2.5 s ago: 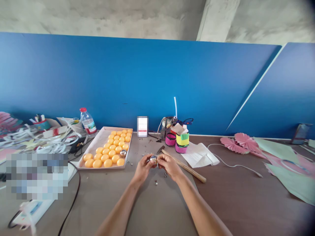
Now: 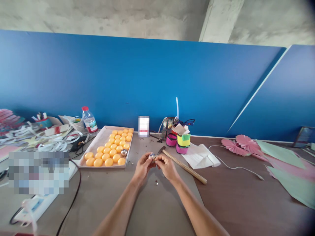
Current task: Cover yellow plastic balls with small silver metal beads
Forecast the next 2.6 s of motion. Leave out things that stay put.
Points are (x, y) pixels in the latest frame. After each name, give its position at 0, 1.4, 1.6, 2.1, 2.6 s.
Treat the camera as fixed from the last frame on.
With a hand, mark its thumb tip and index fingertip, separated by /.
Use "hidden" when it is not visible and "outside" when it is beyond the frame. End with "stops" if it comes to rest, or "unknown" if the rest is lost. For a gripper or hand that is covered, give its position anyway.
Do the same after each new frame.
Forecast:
left hand: (152, 157)/(153, 154) (147, 154)/(147, 152) (146, 154)/(147, 152) (149, 155)/(150, 153) (152, 157)/(153, 154)
right hand: (156, 161)/(156, 162) (155, 170)/(154, 168) (157, 181)/(153, 179) (157, 162)/(155, 163) (157, 159)/(156, 160)

